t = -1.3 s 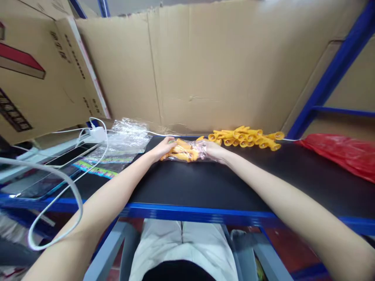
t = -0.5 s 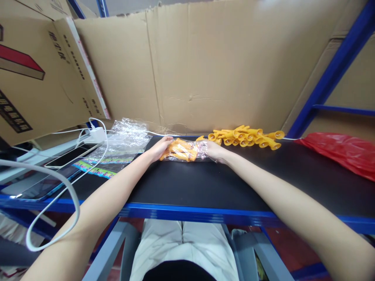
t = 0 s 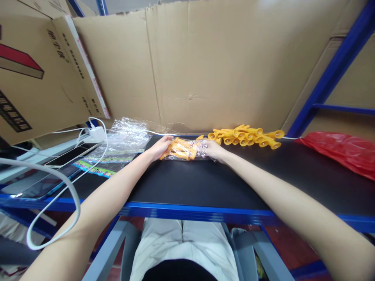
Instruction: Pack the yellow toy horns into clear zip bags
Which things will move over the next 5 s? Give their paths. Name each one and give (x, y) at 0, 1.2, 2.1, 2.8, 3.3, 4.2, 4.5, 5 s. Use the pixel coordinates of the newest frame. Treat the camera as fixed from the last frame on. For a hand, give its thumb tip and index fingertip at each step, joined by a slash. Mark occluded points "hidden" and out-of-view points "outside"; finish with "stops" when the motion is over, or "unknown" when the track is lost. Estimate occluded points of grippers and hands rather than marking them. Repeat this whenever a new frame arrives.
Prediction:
clear zip bag full of yellow horns: (185, 149) (181, 149) (182, 154) (185, 157) (187, 163) (189, 165) (187, 164) (186, 165)
left hand: (173, 143)/(175, 138) (172, 145)/(175, 142) (171, 138)/(170, 143) (172, 142)/(170, 138) (172, 144)/(171, 144) (177, 147)/(175, 146) stops
right hand: (199, 152)/(196, 152) (198, 144)/(200, 146) (202, 143)/(207, 152) (204, 146)/(203, 148) (202, 147)/(202, 150) (201, 145)/(202, 148) (203, 146)/(204, 149) (204, 148)/(199, 145)

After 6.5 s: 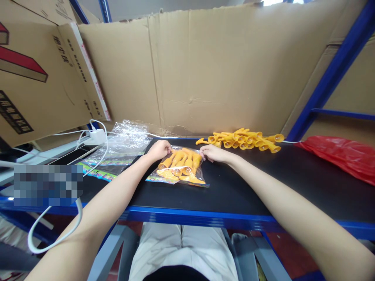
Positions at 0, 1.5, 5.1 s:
clear zip bag full of yellow horns: (180, 165) (184, 170) (293, 148)
left hand: (165, 151)/(169, 154) (175, 147)/(175, 152) (170, 151)/(175, 153)
right hand: (205, 154)/(204, 158) (188, 153)/(189, 154) (271, 142)/(284, 144)

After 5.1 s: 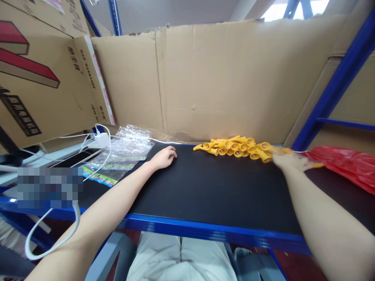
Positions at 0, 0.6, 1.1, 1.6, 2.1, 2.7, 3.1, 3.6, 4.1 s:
clear zip bag with colorful header: hidden hidden hidden (128, 148) (142, 141) (166, 151) stops
yellow toy horn: hidden hidden hidden hidden hidden (225, 142) (223, 142) (231, 140) (227, 132)
left hand: (172, 156)/(177, 159) (172, 157)/(177, 159) (163, 148)/(166, 144) (147, 152)/(145, 145) (158, 145)/(168, 134) (183, 161)/(187, 162) stops
right hand: (275, 151)/(289, 153) (275, 150)/(288, 154) (279, 135)/(279, 132) (233, 137)/(229, 129) (221, 150)/(219, 140) (226, 148)/(223, 141) (231, 145)/(225, 137) (239, 142)/(236, 134) (238, 135)/(236, 126)

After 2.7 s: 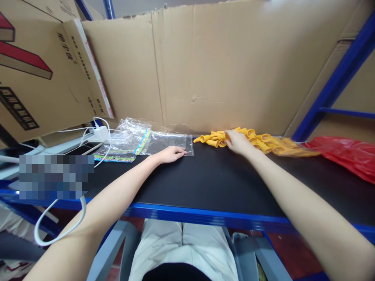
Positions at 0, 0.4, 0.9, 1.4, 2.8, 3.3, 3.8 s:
yellow toy horn: (226, 134) (223, 134) (231, 132) (227, 123) (205, 151) (208, 149) (203, 148)
left hand: (184, 153)/(188, 154) (182, 154)/(187, 153) (182, 154)/(187, 153) (182, 154)/(187, 153) (183, 151)/(185, 153) (185, 152)/(180, 153) (190, 149)/(188, 152)
right hand: (226, 140)/(223, 133) (231, 136)/(226, 129) (240, 133)/(237, 125) (238, 126)/(237, 117) (211, 154)/(212, 154) (213, 153)/(216, 151) (208, 153)/(211, 149)

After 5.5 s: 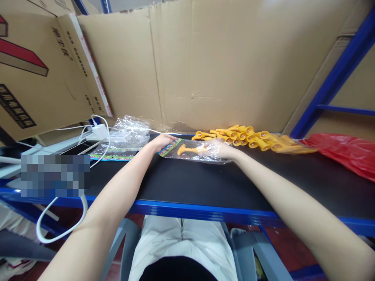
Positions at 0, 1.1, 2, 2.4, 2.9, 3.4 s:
clear zip bag with colorful header: (193, 150) (196, 152) (196, 152) (187, 147) stops
yellow toy horn: (192, 150) (182, 152) (184, 156) (175, 151) stops
left hand: (172, 144)/(178, 140) (173, 142)/(175, 142) (185, 145)/(186, 139) (172, 142)/(173, 137) stops
right hand: (200, 154)/(201, 154) (197, 158)/(190, 152) (197, 157)/(190, 154) (227, 132)/(225, 126) (216, 144)/(216, 139) (214, 143)/(216, 141)

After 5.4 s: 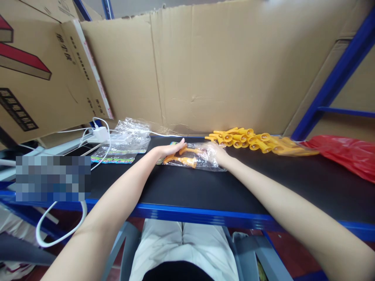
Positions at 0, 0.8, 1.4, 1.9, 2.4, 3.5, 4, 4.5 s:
clear zip bag with colorful header: (190, 156) (191, 156) (193, 155) (193, 155) (191, 154) (182, 148) (182, 148) hidden
yellow toy horn: hidden (182, 159) (181, 159) (182, 158) (181, 160) (170, 155) stops
yellow toy horn: (190, 151) (189, 148) (188, 148) (189, 148) (188, 148) (176, 144) stops
yellow toy horn: hidden hidden hidden hidden (225, 140) (216, 146) (214, 150) (220, 132)
right hand: (198, 153)/(198, 154) (197, 153)/(197, 147) (198, 159)/(194, 159) (197, 161)/(189, 156) (197, 162)/(190, 158) (218, 150)/(209, 144) (216, 149)/(207, 147) (214, 134)/(214, 131)

